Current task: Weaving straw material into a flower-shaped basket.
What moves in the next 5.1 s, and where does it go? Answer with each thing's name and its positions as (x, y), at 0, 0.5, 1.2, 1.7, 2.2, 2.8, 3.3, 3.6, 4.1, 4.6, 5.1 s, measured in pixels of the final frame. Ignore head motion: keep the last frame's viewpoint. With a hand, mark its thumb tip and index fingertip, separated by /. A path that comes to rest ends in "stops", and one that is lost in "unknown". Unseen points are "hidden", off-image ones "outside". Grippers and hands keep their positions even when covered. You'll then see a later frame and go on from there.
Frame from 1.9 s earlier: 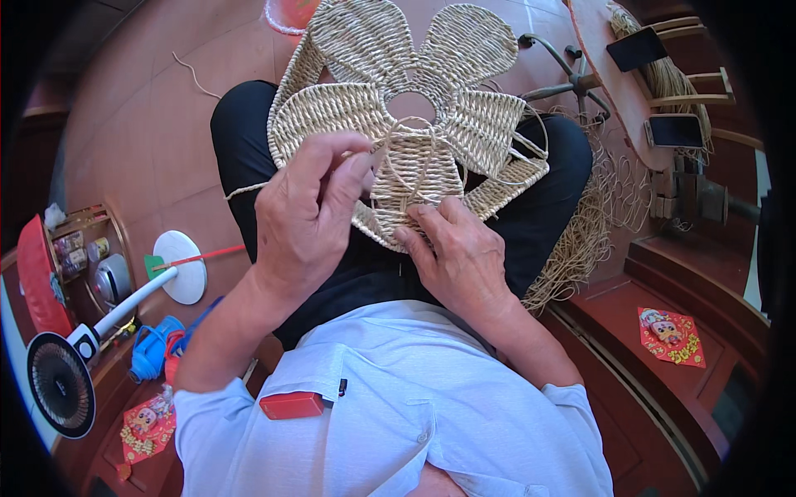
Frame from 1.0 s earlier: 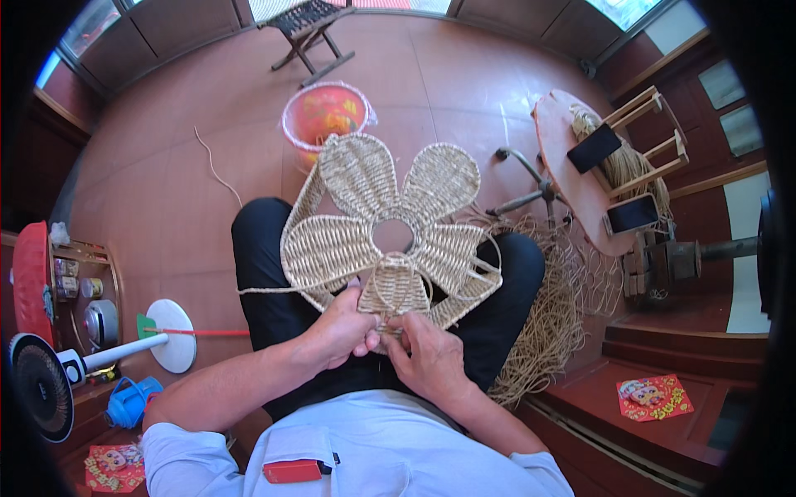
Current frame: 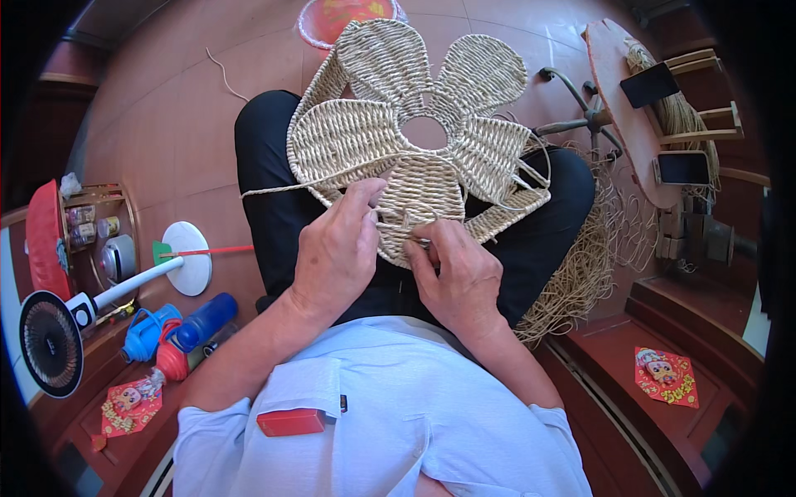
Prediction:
long straw weaving strand: (336, 175) (332, 200) (231, 208) (258, 186) (278, 177) (274, 192) (303, 195) (298, 197) (293, 198) (304, 192) (299, 213)
left hand: (369, 215)/(376, 183) (292, 174)/(305, 169) (97, 167)/(102, 176) (183, 126)/(187, 112) (222, 163)/(222, 158) (248, 186)/(262, 156) (344, 236)/(360, 195) (364, 228)/(377, 187) (364, 215)/(380, 186) (363, 222)/(382, 188) (362, 225)/(372, 211)
right hand: (413, 243)/(424, 238) (394, 233)/(399, 226) (368, 225)/(384, 234) (380, 219)/(397, 233) (371, 219)/(387, 231) (373, 220)/(386, 229) (377, 224)/(392, 232) (395, 229)/(400, 218) (399, 231)/(398, 216) (389, 235)/(388, 218) (396, 263)/(391, 245)

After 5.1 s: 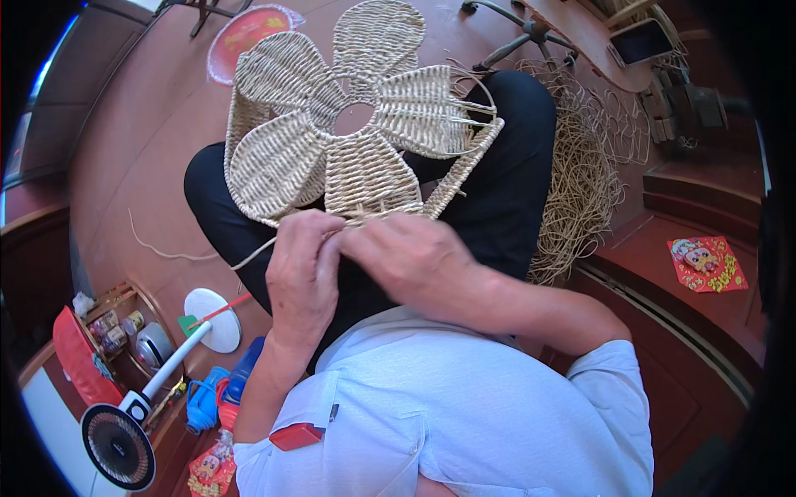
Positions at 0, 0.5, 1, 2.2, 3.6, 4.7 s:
long straw weaving strand: (264, 247) (436, 134) (396, 167) (311, 256) (318, 225) (585, 190)
left hand: (329, 233)/(331, 216) (362, 216)/(363, 209) (372, 238)/(379, 208) (394, 246)/(382, 211) (389, 243)/(381, 210) (436, 198)/(413, 207)
right hand: (374, 255)/(360, 241) (517, 106)/(498, 84) (436, 199)/(431, 170) (402, 208)/(398, 173) (421, 194)/(412, 150) (729, 182)/(735, 191)

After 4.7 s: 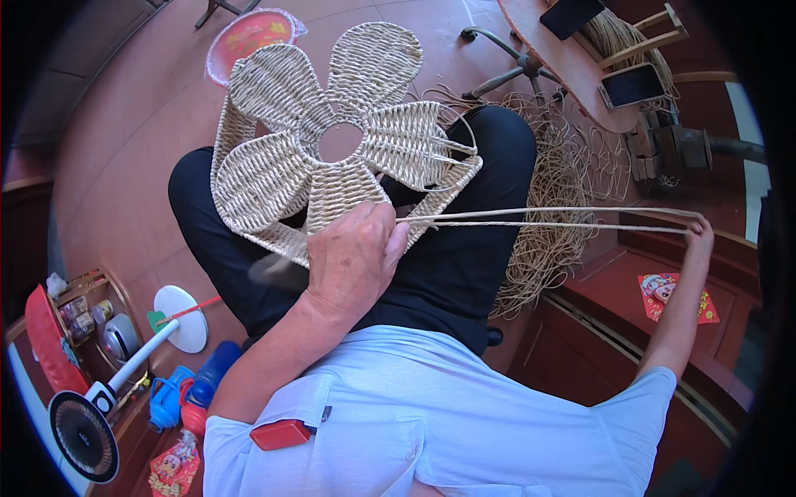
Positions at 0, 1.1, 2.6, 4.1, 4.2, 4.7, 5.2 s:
long straw weaving strand: (547, 217) (510, 203) (462, 190) (465, 186) (465, 185) (467, 190) (244, 242)
left hand: (405, 225)/(383, 233) (396, 220)/(383, 226) (398, 223)/(381, 231) (364, 238)/(367, 225) (363, 236)/(364, 225) (376, 239)/(369, 232) (70, 229)/(84, 216)
right hand: (694, 210)/(700, 219) (636, 202)/(641, 191) (431, 247)/(416, 187) (402, 245)/(379, 190) (396, 240)/(378, 188) (385, 240)/(379, 192) (394, 227)/(404, 217)

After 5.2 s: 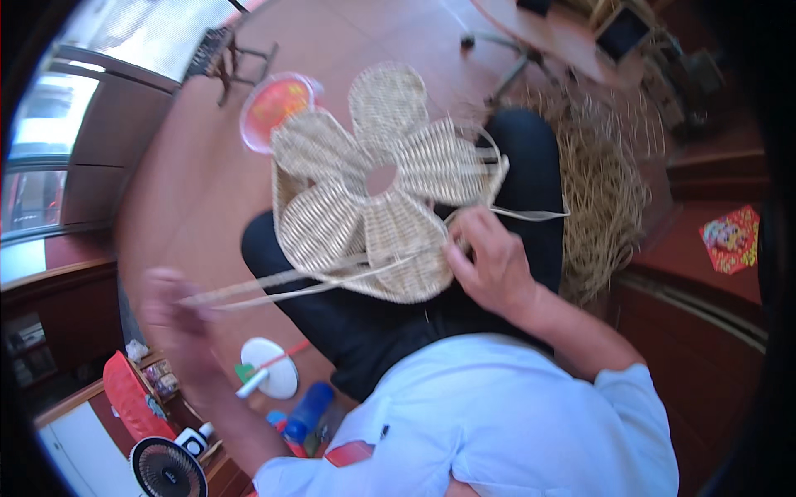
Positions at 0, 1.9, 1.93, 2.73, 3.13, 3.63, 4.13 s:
long straw weaving strand: (323, 280) (364, 181) (364, 182) (368, 183) (358, 175) (374, 261) (359, 256)
left hand: (165, 283)/(176, 273) (426, 268)/(440, 243) (427, 269)/(440, 242) (431, 256)/(426, 253) (418, 266)/(400, 276) (357, 279)/(344, 282) (331, 272)/(313, 278)
right hand: (452, 245)/(459, 234) (455, 241)/(445, 207) (454, 241)/(443, 205) (461, 246)/(435, 204) (460, 250)/(439, 211) (438, 267)/(423, 254) (427, 270)/(416, 256)

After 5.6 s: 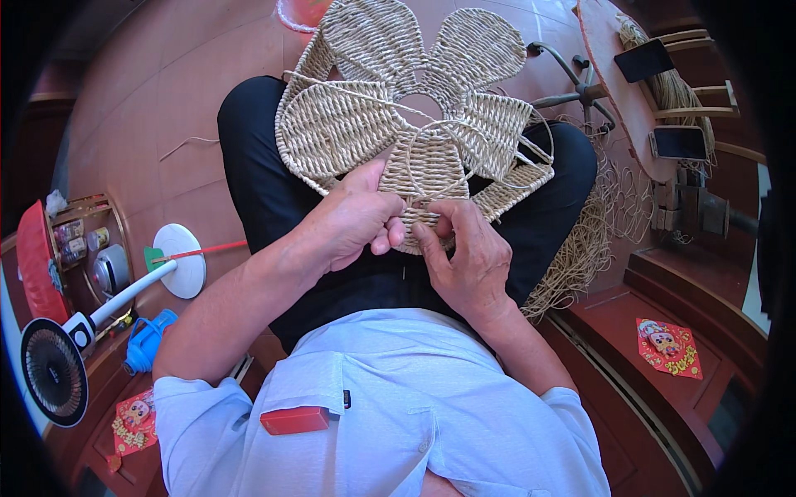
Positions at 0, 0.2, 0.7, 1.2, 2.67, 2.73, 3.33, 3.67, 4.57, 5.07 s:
long straw weaving strand: (404, 114) (406, 113) (411, 113) (404, 111) (262, 191) (245, 197) (190, 218) (258, 170) (294, 191) (297, 178)
left hand: (408, 201)/(420, 180) (408, 204)/(419, 185) (393, 206)/(399, 179) (377, 201)/(371, 172) (190, 176)/(192, 167) (169, 185)/(171, 177) (28, 241)/(25, 243) (143, 150)/(143, 115) (342, 237)/(350, 184) (350, 230)/(352, 175)
right hand: (421, 227)/(436, 210) (420, 227)/(435, 212) (418, 226)/(433, 215) (418, 227)/(432, 215) (377, 217)/(391, 223) (376, 217)/(391, 223) (371, 201)/(390, 190) (386, 201)/(402, 186) (376, 201)/(392, 187) (382, 204)/(394, 189)

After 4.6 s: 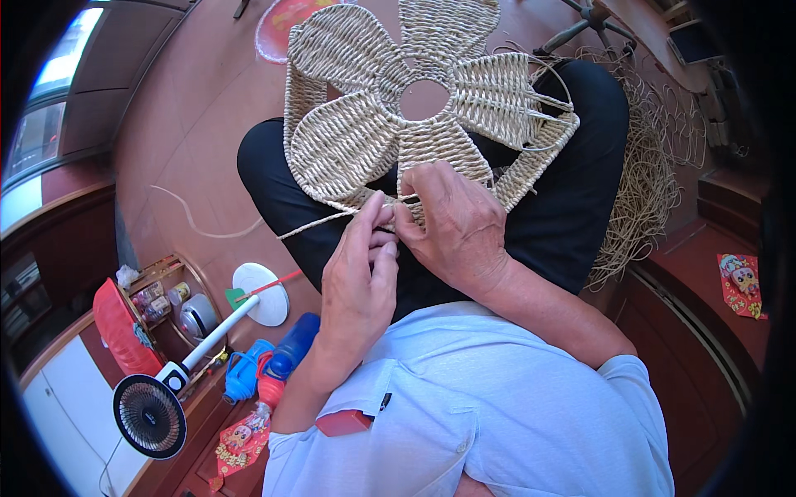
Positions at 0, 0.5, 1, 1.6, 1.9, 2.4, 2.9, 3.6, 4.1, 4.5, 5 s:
long straw weaving strand: (326, 219) (325, 207) (324, 210) (323, 213) (324, 210) (324, 210) (320, 216) (264, 243) (267, 219) (309, 208) (305, 200)
left hand: (384, 248)/(376, 196) (388, 241)/(378, 187) (395, 218)/(403, 174) (402, 218)/(412, 172) (405, 219)/(415, 172) (401, 219)/(413, 170) (412, 222)/(409, 172) (175, 231)/(177, 242) (151, 228)/(153, 233) (384, 229)/(373, 178) (391, 223)/(394, 177)
right hand: (406, 205)/(413, 189) (412, 208)/(416, 191) (436, 209)/(434, 201) (441, 218)/(432, 209) (439, 215)/(432, 200) (432, 211)/(434, 197) (433, 209)/(431, 195) (695, 86)/(699, 70) (398, 203)/(418, 200) (406, 198)/(420, 196) (431, 215)/(437, 203)

